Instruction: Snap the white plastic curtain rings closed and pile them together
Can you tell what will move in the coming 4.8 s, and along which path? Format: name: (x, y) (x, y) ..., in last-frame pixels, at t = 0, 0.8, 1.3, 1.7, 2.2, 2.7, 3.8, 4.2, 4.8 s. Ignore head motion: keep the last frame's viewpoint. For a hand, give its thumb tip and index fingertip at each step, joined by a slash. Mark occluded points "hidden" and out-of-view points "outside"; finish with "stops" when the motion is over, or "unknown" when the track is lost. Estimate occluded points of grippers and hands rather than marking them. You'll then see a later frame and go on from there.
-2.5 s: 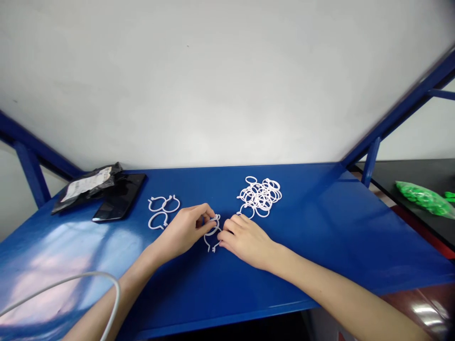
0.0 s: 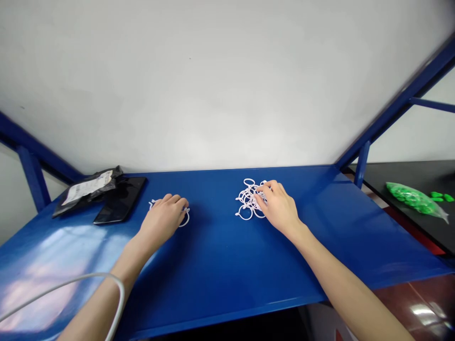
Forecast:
white plastic curtain ring: (181, 217) (225, 225) (227, 229) (227, 231) (260, 196) hidden hidden hidden hidden
white plastic curtain ring: (172, 204) (172, 204) (172, 204) (172, 204) (198, 214) (227, 225) (229, 233) (235, 214) (258, 198)
white plastic curtain ring: (154, 204) (154, 204) (154, 204) (154, 204) (154, 204) (154, 204) (154, 204) (154, 204) (177, 191)
left hand: (184, 208)/(186, 209) (225, 227)/(224, 225) (229, 230)/(229, 232) (230, 231)/(229, 235) (182, 204)/(182, 206) (224, 228)/(226, 229) (226, 231)/(229, 235) (210, 210)/(214, 205) (179, 197)/(182, 189)
right hand: (257, 193)/(258, 191) (230, 227)/(228, 226) (230, 230)/(228, 234) (228, 232)/(228, 236) (254, 194)/(253, 193) (230, 226)/(226, 223) (231, 233)/(233, 241) (235, 215)/(236, 217) (251, 197)/(249, 194)

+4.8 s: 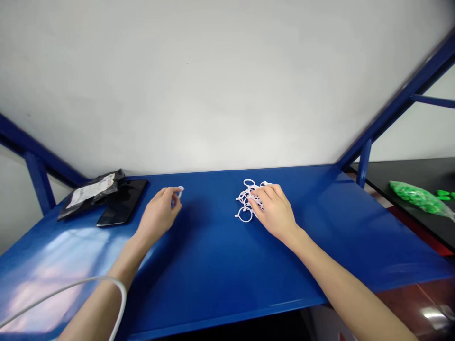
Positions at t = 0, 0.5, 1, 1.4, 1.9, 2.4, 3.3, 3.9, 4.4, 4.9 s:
white plastic curtain ring: (176, 193) (227, 224) (226, 227) (227, 229) (226, 227) (257, 194) hidden hidden hidden hidden
white plastic curtain ring: (160, 222) (160, 222) (160, 222) (160, 222) (160, 222) (183, 224) (229, 226) stops
left hand: (179, 199)/(182, 191) (223, 225)/(224, 224) (226, 226)/(226, 227) stops
right hand: (250, 198)/(249, 195) (230, 223)/(231, 228) (228, 227)/(227, 230) (229, 227)/(228, 234) (229, 227)/(229, 233) (252, 198)/(250, 192) (229, 224)/(225, 220) (228, 225)/(228, 233) (231, 223)/(225, 226) (230, 231)/(226, 232)

